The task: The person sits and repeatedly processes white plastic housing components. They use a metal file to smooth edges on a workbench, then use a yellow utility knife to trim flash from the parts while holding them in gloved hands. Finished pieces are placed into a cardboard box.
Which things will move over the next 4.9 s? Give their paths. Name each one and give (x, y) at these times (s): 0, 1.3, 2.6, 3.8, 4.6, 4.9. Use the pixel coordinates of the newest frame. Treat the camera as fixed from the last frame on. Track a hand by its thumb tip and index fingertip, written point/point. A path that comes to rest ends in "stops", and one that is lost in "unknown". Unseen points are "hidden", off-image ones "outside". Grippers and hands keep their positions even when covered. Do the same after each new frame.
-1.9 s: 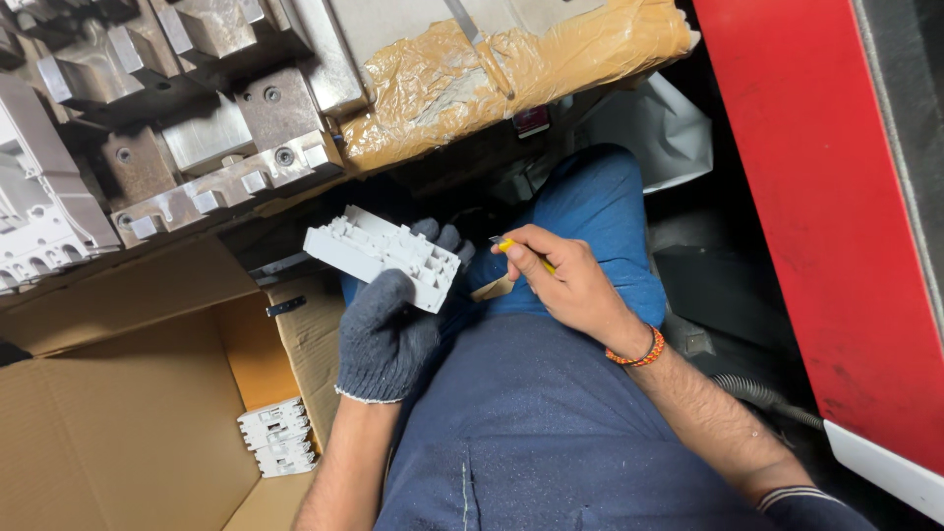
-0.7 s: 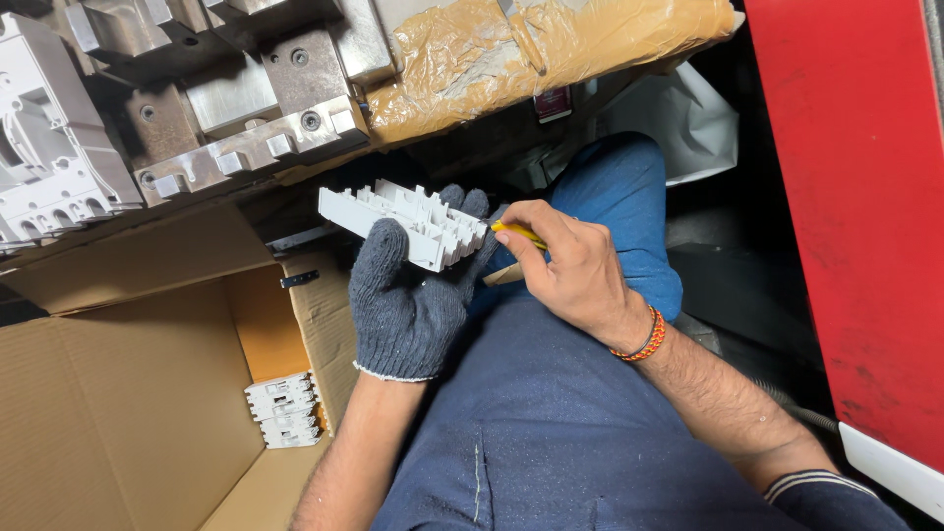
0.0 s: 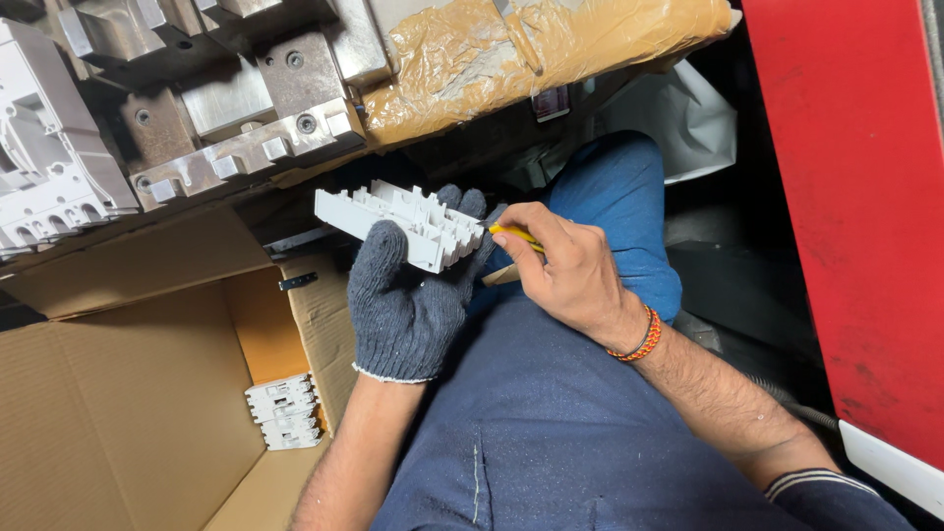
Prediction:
white plastic housing: (400, 224) (399, 223) (406, 217) (420, 215) stops
yellow utility knife: (521, 237) (519, 242) (521, 260) (511, 273) (528, 265) (518, 281)
left hand: (379, 230)/(434, 193) (385, 234)/(430, 190) (400, 216)/(437, 184) (421, 224)/(451, 188) (454, 233)/(431, 183) (457, 235)/(433, 189)
right hand: (501, 234)/(507, 220) (497, 239)/(505, 225) (499, 257)/(496, 251) (488, 272)/(484, 273) (498, 272)/(504, 255) (499, 283)/(496, 271)

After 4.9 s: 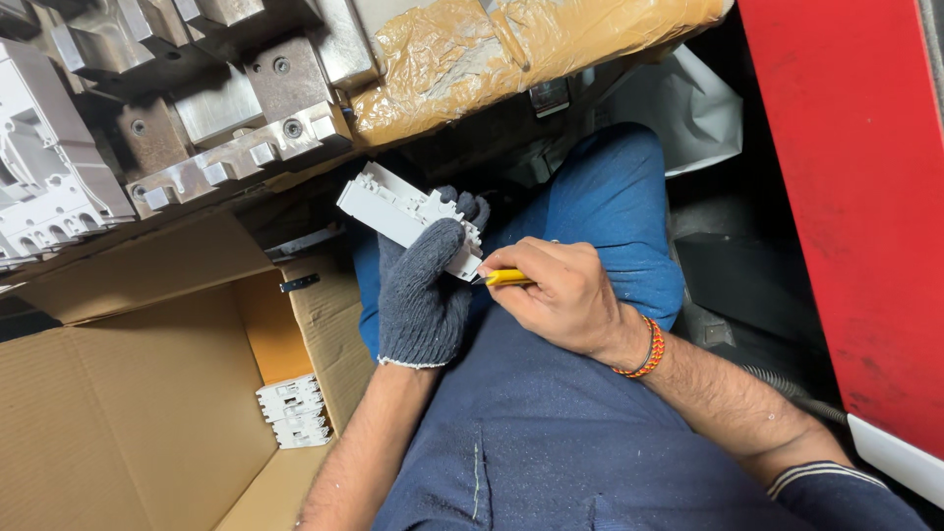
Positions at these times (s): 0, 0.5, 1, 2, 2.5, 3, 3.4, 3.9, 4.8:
white plastic housing: (410, 218) (405, 243) (432, 259) (515, 306) (511, 303) (511, 305) (502, 302) (496, 291) (469, 276)
yellow utility knife: (512, 277) (578, 239) (594, 233) (533, 241) (507, 234) (567, 225) (561, 164) (627, 215) (614, 214)
left hand: (449, 233)/(425, 189) (407, 249)/(430, 206) (412, 251)/(456, 223) (512, 306)/(528, 284) (506, 301)/(524, 286) (503, 303)/(526, 274) (490, 289)/(527, 264) (496, 286)/(516, 261) (433, 254)/(482, 245)
right hand: (493, 280)/(489, 268) (554, 247)/(553, 219) (563, 234)/(581, 235) (539, 249)/(521, 226) (509, 225)/(503, 199) (580, 235)/(557, 213) (555, 178)/(551, 156) (573, 229)/(573, 223) (567, 214)/(568, 213)

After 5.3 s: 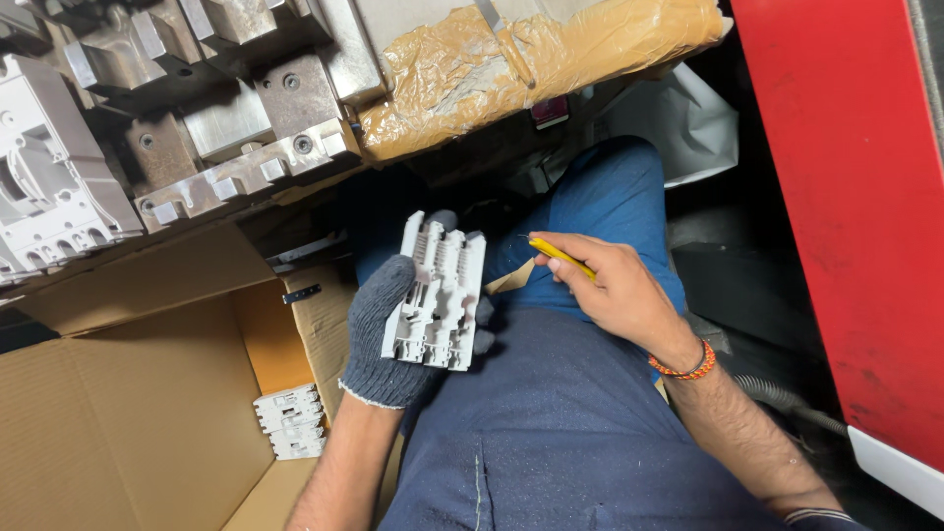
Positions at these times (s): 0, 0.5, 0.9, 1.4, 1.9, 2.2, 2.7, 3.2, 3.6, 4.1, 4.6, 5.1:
white plastic housing: (435, 292) (461, 321) (464, 323) (472, 328) (463, 321) (464, 313) (400, 268) (397, 284) (406, 292) (411, 310) (413, 304) (393, 282)
yellow utility knife: (563, 257) (504, 310) (472, 317) (488, 319) (484, 307) (492, 298) (524, 272) (460, 312) (434, 317) (451, 316) (459, 323) (472, 313)
left hand: (400, 264)/(451, 226) (468, 292)/(479, 280) (470, 286)/(483, 279) (484, 289)/(494, 286) (483, 303)/(488, 287) (469, 284)/(479, 270) (355, 253)/(400, 206) (425, 301)/(432, 277) (439, 303)/(448, 282) (416, 306)/(439, 289) (414, 300)/(440, 282) (374, 291)/(420, 256)
right hand: (552, 261)/(536, 232) (537, 313)/(508, 292) (517, 311)/(489, 295) (518, 321)/(507, 311) (514, 309)/(495, 298) (514, 298)/(505, 286) (542, 287)/(525, 262) (490, 320)/(479, 294) (478, 323)/(476, 301) (478, 329)/(479, 314) (478, 331)/(477, 312) (486, 316)/(485, 297)

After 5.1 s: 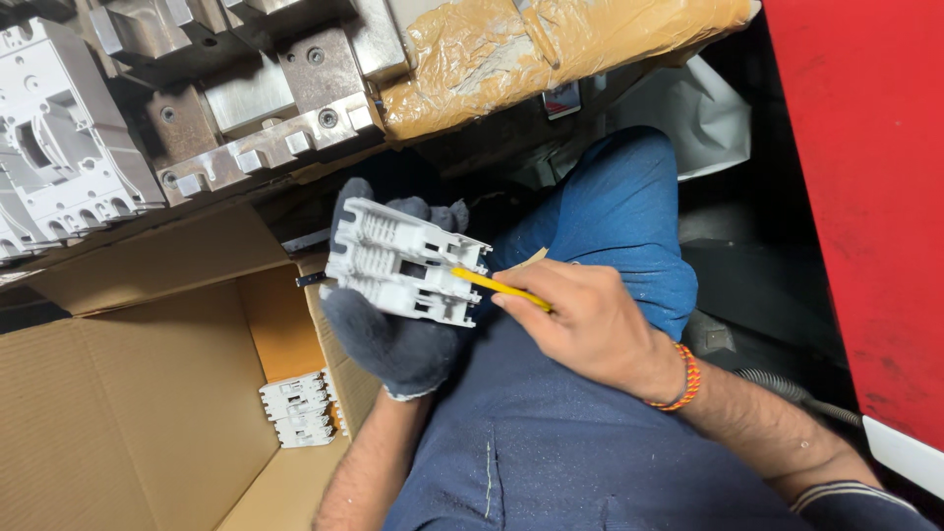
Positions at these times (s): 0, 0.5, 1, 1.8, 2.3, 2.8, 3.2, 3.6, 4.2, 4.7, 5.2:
white plastic housing: (407, 265) (422, 264) (417, 262) (414, 260) (414, 262) (415, 261) (422, 258) (467, 252) (141, 64) (143, 71) (152, 76)
yellow utility knife: (499, 288) (679, 94) outside outside stops
left hand: (389, 273)/(434, 241) (421, 257)/(410, 214) (380, 238)/(428, 220) (375, 237)/(429, 218) (377, 239)/(427, 223) (378, 238)/(429, 223) (388, 225)/(438, 215) (494, 259)/(436, 182) (230, 44)/outside (232, 66)/outside (266, 36)/outside
right hand: (504, 299)/(503, 280) (672, 114)/(673, 91) outside (730, 477)/(721, 463) (697, 451)/(693, 440) (734, 474)/(743, 459) (655, 265)/(659, 255) (611, 184)/(617, 182) (605, 174)/(613, 175) stops

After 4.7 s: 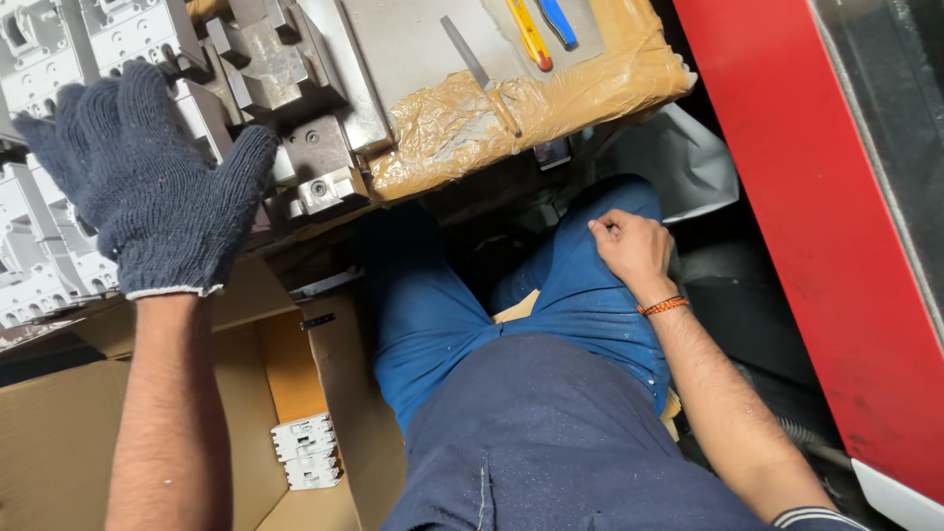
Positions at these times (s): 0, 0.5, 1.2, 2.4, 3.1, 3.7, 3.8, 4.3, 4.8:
white plastic housing: (174, 159) (182, 163) (193, 167) stops
left hand: (245, 151)/(142, 100) (268, 130)/(134, 64) (467, 288)/(453, 271) (509, 234)/(535, 235) (492, 234)/(520, 239) (517, 260)/(520, 247) (514, 260)/(521, 250) (496, 239)/(510, 261) (496, 242)/(509, 258)
right hand: (592, 223)/(601, 227) (591, 224)/(600, 228) (589, 222)/(597, 227) (514, 212)/(505, 227) (505, 222)/(501, 227) (483, 244)/(483, 244) (482, 242)/(478, 244) (474, 233)/(478, 271) (476, 241)/(475, 253)

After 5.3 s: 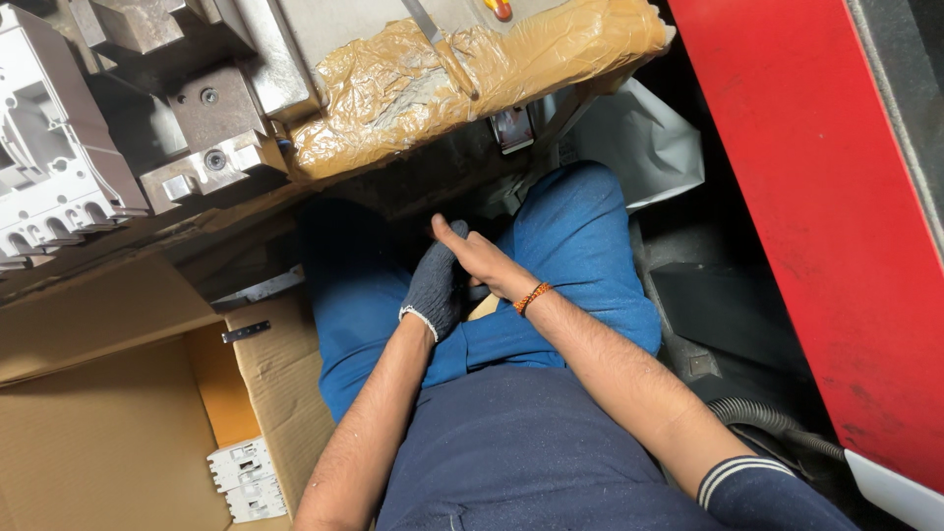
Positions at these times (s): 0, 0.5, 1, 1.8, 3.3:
left hand: (451, 233)/(469, 244) (478, 269)/(472, 249) (464, 245)/(474, 247) (455, 239)/(470, 248) (475, 278)/(473, 252)
right hand: (433, 214)/(439, 265) (440, 211)/(438, 260) (432, 225)/(432, 256) (435, 222)/(430, 241) (438, 218)/(443, 205)

